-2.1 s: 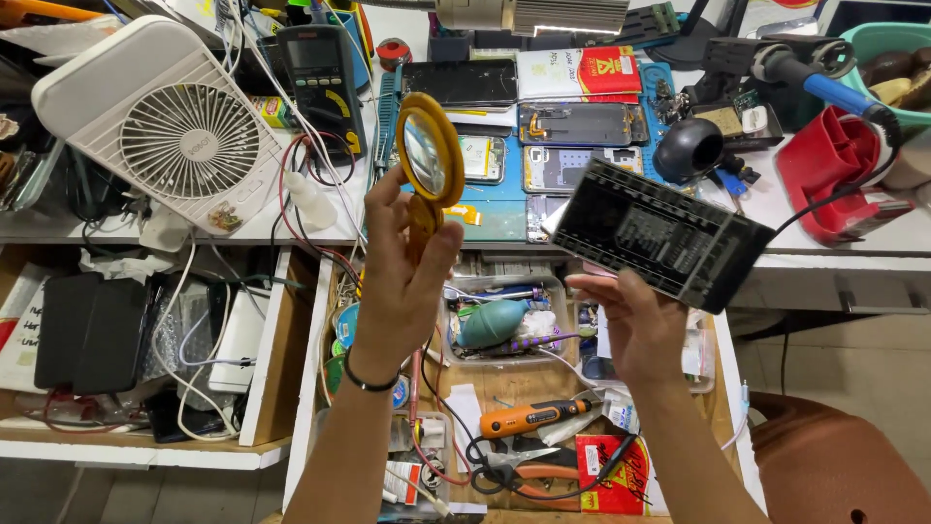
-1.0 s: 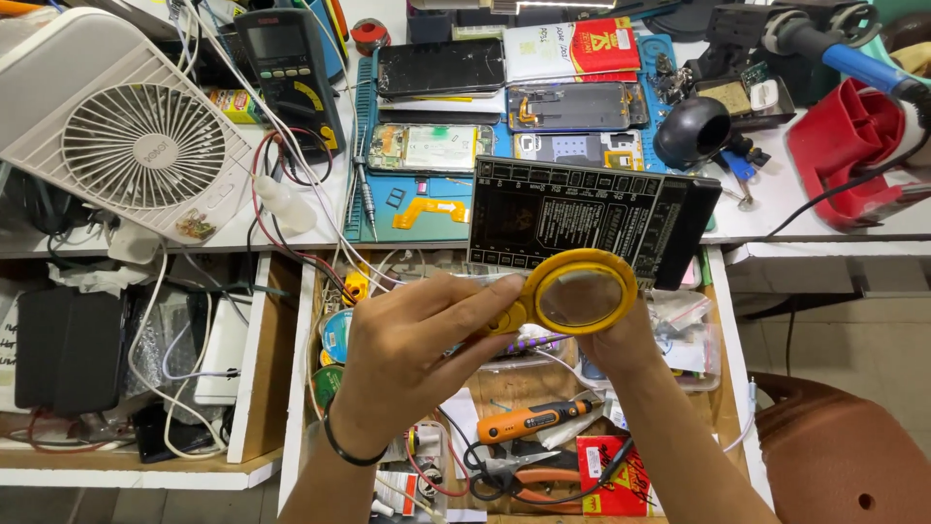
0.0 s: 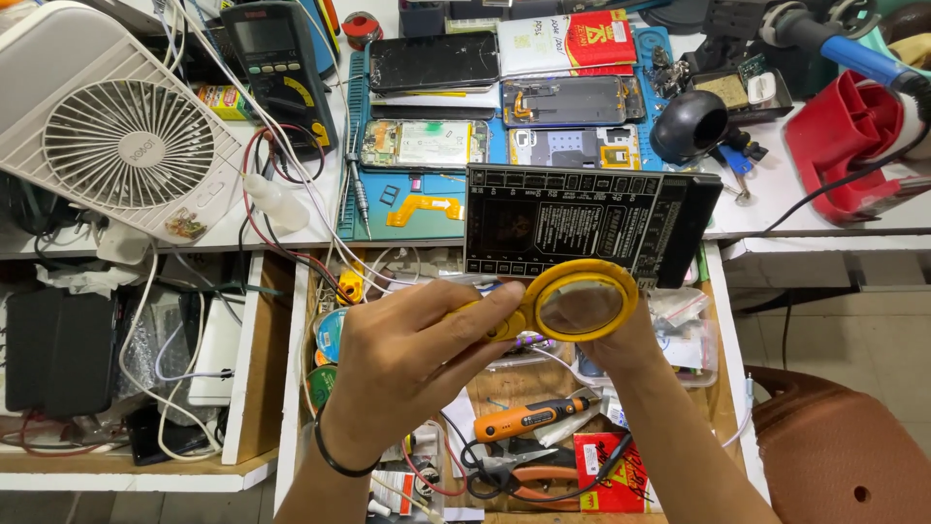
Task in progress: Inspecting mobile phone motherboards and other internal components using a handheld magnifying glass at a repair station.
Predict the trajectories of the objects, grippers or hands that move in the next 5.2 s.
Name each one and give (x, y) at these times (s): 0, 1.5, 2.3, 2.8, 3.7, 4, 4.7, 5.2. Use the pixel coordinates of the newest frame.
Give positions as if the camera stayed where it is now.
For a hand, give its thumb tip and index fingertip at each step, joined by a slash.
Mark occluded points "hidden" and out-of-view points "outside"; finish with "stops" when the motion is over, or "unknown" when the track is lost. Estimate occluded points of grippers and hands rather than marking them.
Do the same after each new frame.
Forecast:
yellow magnifying glass: (554, 307) (564, 316) (558, 312) (457, 249) (556, 287) (572, 290) (573, 296) (572, 300)
black battery activation circuit board: (588, 226) (577, 227) (579, 224) (561, 234) (566, 204) (581, 200) stops
left hand: (515, 335)/(517, 290) (512, 333)/(527, 299) (505, 339)/(516, 295) (475, 284)/(436, 261) (521, 340)/(499, 284) (523, 324)/(526, 282) (521, 329)/(526, 286) (514, 331)/(523, 293)
right hand: (573, 282)/(559, 267) (580, 293)/(564, 280) (576, 291)/(551, 274) (574, 292)/(507, 301) (576, 272)/(576, 243) (578, 282)/(569, 280) (641, 243)/(557, 261) (634, 249)/(575, 262)

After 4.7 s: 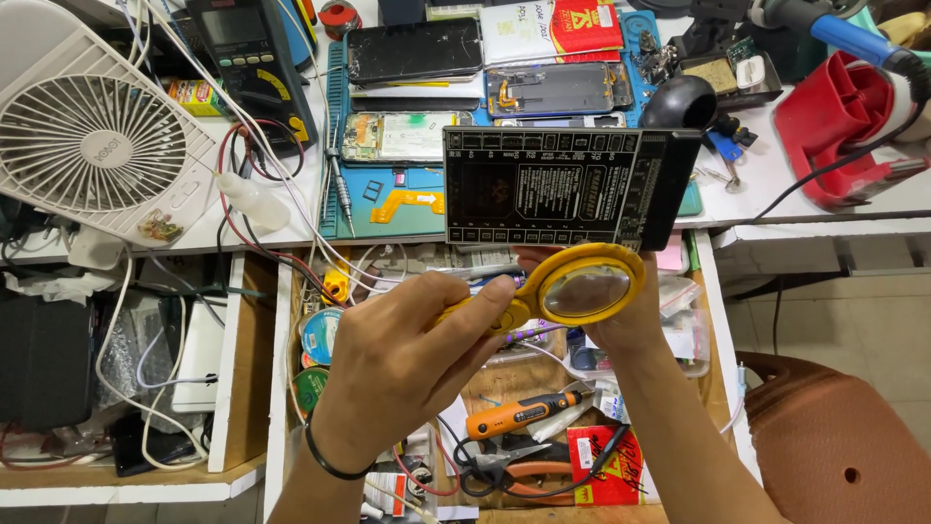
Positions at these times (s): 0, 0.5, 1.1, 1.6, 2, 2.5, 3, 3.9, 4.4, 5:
yellow magnifying glass: (557, 293) (555, 297) (557, 303) (558, 303) (556, 311) (561, 331) (563, 335) (554, 326) (548, 320) (547, 315)
black battery activation circuit board: (567, 188) (566, 190) (564, 191) (565, 190) (568, 196) (572, 209) (577, 207) (563, 199) stops
left hand: (504, 328)/(507, 283) (497, 330)/(503, 291) (493, 333)/(505, 295) (493, 334)/(505, 293) (492, 341)/(505, 306) (489, 349)/(503, 322) (490, 357)/(504, 330) (490, 364)/(495, 316) (494, 367)/(487, 310) (494, 365)/(484, 312)
right hand: (629, 235)/(544, 255) (621, 241)/(561, 255) (584, 253)/(556, 260) (607, 248)/(567, 271) (641, 244)/(586, 292) (588, 271)/(562, 261) (589, 264)/(582, 228) (624, 259)/(595, 292) (605, 247)/(541, 261) (574, 270)/(544, 279)

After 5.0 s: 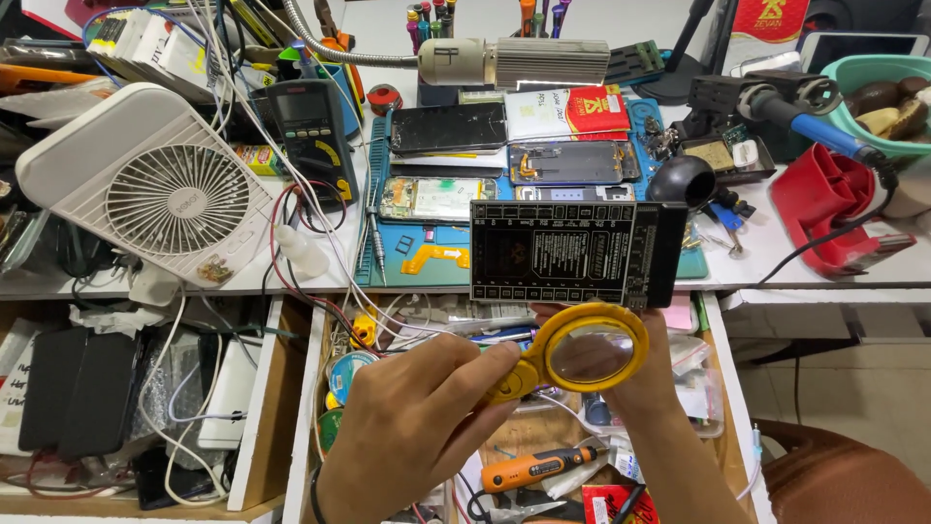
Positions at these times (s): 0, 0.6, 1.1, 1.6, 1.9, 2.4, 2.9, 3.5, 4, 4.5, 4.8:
yellow magnifying glass: (563, 355) (576, 362) (571, 367) (581, 374) (577, 375) (569, 351) (570, 364) stops
left hand: (515, 399)/(509, 350) (519, 391)/(528, 354) (513, 404)/(520, 363) (511, 391)/(535, 368) (514, 401)/(525, 370) (514, 379)/(524, 344) (508, 398)/(521, 361) (514, 388)/(524, 356) stops
right hand: (586, 321)/(558, 329) (601, 315)/(600, 353) (601, 310)/(595, 346) (588, 309)/(577, 310) (590, 305)/(579, 307) (615, 310)/(600, 339) (589, 311)/(582, 344) (634, 315)/(601, 354) (596, 314)/(592, 349) (625, 310)/(599, 351) (613, 315)/(597, 352)

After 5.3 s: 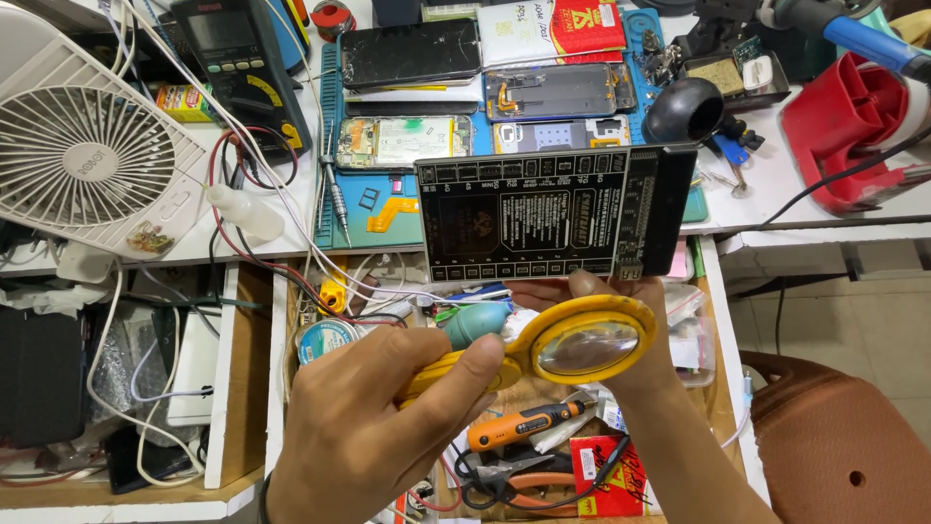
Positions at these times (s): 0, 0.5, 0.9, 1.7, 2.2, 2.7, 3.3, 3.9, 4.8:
yellow magnifying glass: (551, 348) (551, 348) (548, 348) (575, 488) (545, 367) (540, 404) (494, 316) (505, 352) (494, 407)
black battery activation circuit board: (551, 214) (551, 214) (553, 214) (554, 212) (555, 205) (572, 201) (597, 195) (589, 198) (500, 268)
left hand: (481, 382)/(494, 351) (481, 384)/(494, 353) (481, 382)/(490, 351) (515, 501)/(539, 461) (520, 388)/(515, 357) (497, 426)/(522, 379) (433, 356)/(442, 307) (446, 383)/(464, 335) (511, 320)/(460, 173)
right hand: (596, 276)/(586, 316) (610, 275)/(592, 315) (599, 278)/(590, 314) (573, 272)/(554, 259) (577, 259)/(555, 247) (588, 255)/(563, 264) (610, 254)/(605, 232) (604, 254)/(592, 237) (523, 309)/(502, 290)

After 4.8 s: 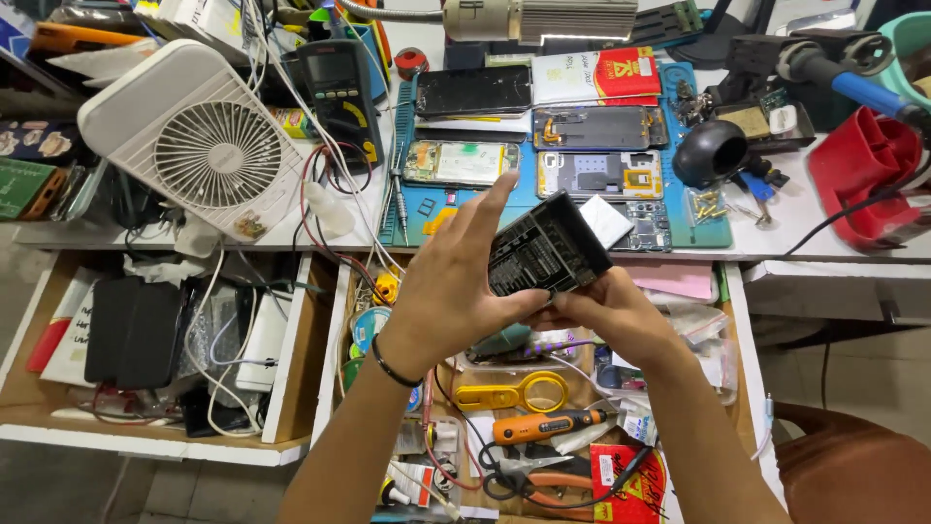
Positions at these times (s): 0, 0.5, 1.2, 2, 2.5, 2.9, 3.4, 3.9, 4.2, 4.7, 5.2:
black battery activation circuit board: (535, 258) (509, 306) (449, 300) (481, 320) (492, 328) (503, 331) (508, 334) (512, 335) (513, 335) (514, 336) (519, 340)
silver phone battery: (604, 223) (604, 223) (581, 232) (556, 377) (550, 354) (550, 357) (558, 356) (560, 355) (561, 356) (563, 357) (566, 377)
left hand: (541, 297)/(510, 174) (533, 317)/(516, 233) (452, 301)/(423, 252) (496, 318)/(468, 254) (507, 326)/(474, 261) (516, 332)/(487, 262) (519, 338)/(493, 265) (523, 339)/(496, 267) (523, 339)/(496, 268) (535, 344)/(500, 265) (539, 352)/(512, 270)
right hand: (552, 298)/(536, 283) (534, 324)/(518, 324) (600, 267)/(578, 226) (557, 366)/(555, 344) (535, 347)/(553, 338) (540, 352)/(553, 340) (540, 353)/(560, 343) (537, 349)/(561, 341) (537, 352)/(561, 343) (539, 352)/(561, 346) (537, 359)/(542, 356)

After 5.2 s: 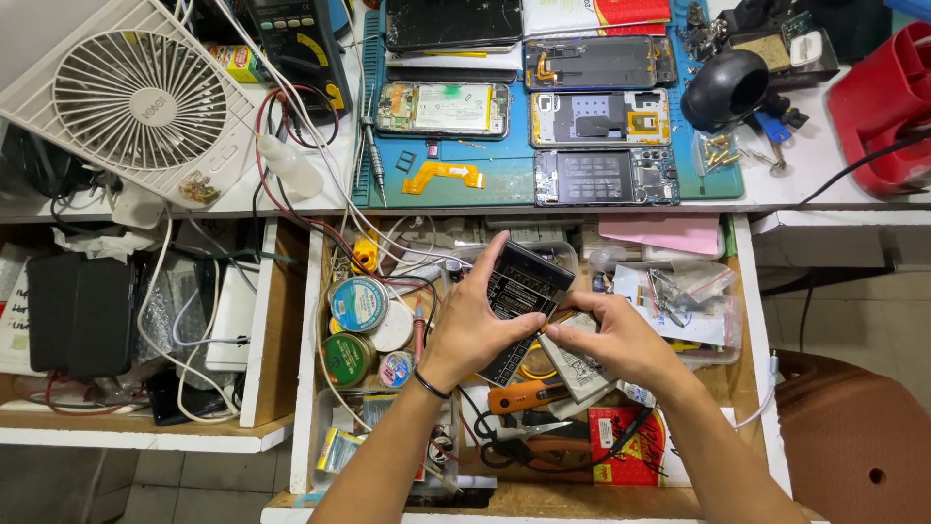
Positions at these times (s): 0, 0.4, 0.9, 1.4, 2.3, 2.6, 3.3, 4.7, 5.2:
black battery activation circuit board: (516, 309) (518, 310) (521, 314) (513, 321) (509, 308) (512, 308) (511, 311) (512, 320) (605, 244)
silver phone battery: (580, 357) (580, 359) (585, 364) (581, 363) (578, 372) (581, 371) (583, 374) (576, 388) (630, 342)
left hand: (539, 322)/(506, 230) (540, 322)/(511, 231) (542, 330)/(524, 243) (536, 335)/(516, 247) (510, 304)/(498, 227) (512, 302)/(501, 226) (508, 305)/(499, 229) (518, 318)/(516, 242) (508, 331)/(501, 339)
right hand: (538, 329)/(542, 325) (544, 334)/(544, 328) (543, 333)/(543, 325) (544, 340)/(544, 334) (543, 347)/(533, 333) (547, 345)/(538, 331) (548, 349)/(536, 344) (530, 358)/(541, 384) (618, 283)/(608, 304)

